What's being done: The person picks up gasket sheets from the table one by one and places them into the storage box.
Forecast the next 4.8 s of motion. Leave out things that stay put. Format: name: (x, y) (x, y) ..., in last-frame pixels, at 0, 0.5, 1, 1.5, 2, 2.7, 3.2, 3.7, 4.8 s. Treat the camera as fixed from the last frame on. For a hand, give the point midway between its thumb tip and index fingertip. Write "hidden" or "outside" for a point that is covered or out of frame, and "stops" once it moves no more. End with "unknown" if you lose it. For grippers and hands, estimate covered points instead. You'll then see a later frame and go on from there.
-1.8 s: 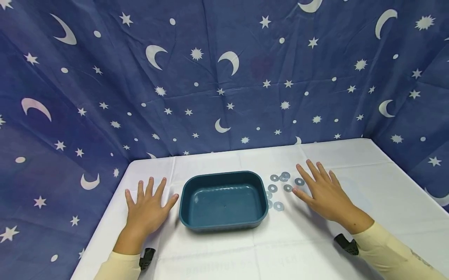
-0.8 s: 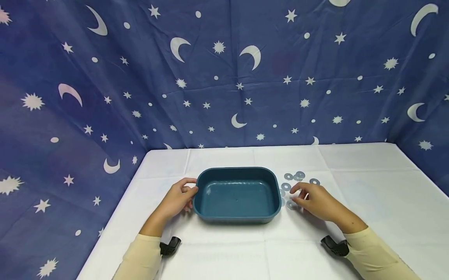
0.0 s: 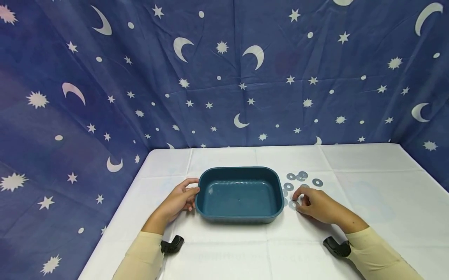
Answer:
flat metal washer: (293, 205) (293, 205) (293, 205) (293, 205) (294, 206) (294, 206) (284, 196) (265, 193) (247, 204)
right hand: (294, 205) (293, 205) (294, 206) (293, 205) (294, 203) (294, 203) (284, 194) (265, 192) (244, 200)

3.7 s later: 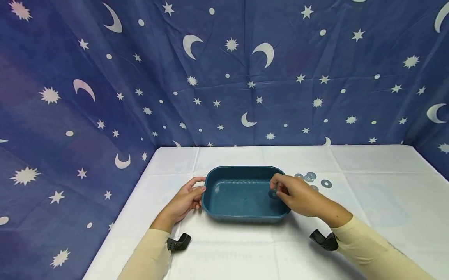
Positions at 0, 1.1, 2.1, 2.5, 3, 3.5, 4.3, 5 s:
flat metal washer: (274, 194) (254, 203) stops
right hand: (273, 192) (252, 200) (254, 200) (252, 197) (268, 181) (292, 173) (293, 189) (290, 201)

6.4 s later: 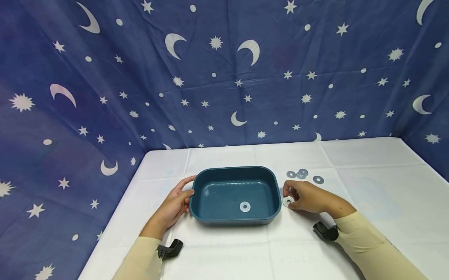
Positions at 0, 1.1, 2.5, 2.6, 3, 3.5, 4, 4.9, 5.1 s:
flat metal washer: (288, 201) (291, 200) (259, 197) (258, 197) (253, 198) (250, 199) stops
right hand: (287, 202) (291, 196) (258, 197) (257, 196) (251, 197) (248, 195) (246, 194) stops

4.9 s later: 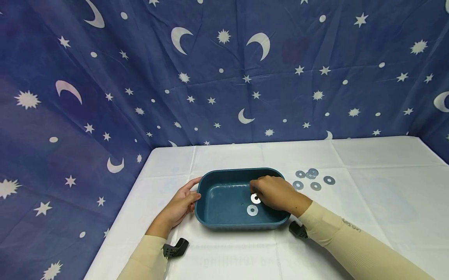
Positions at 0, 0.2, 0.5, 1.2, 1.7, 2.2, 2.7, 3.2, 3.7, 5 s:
right hand: (253, 193) (252, 193) (255, 185) (293, 174) (309, 174) (314, 180) (315, 187) (315, 188) (316, 188) (308, 189)

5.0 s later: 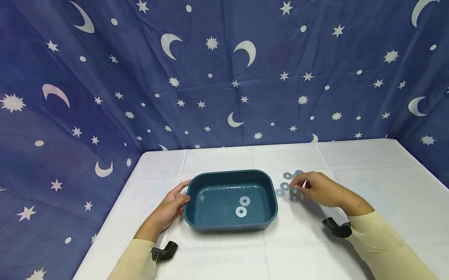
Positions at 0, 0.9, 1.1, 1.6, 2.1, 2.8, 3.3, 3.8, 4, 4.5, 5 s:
flat metal washer: (295, 191) (265, 186) (257, 187) (236, 198) (229, 204) (228, 209) stops
right hand: (294, 189) (264, 183) (255, 186) (234, 195) (226, 202) (227, 205) (227, 205) (225, 202) (224, 195) (245, 194) (274, 184)

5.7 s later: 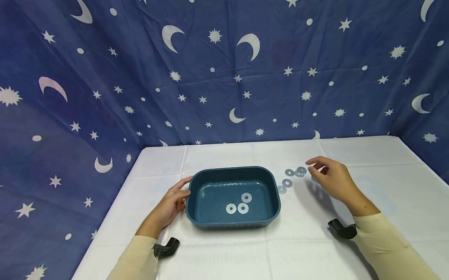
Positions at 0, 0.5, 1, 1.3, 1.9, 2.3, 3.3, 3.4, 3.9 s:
right hand: (307, 166) (314, 169) (315, 173) (314, 177) (315, 180) (317, 182) (319, 182) (318, 182) (315, 180)

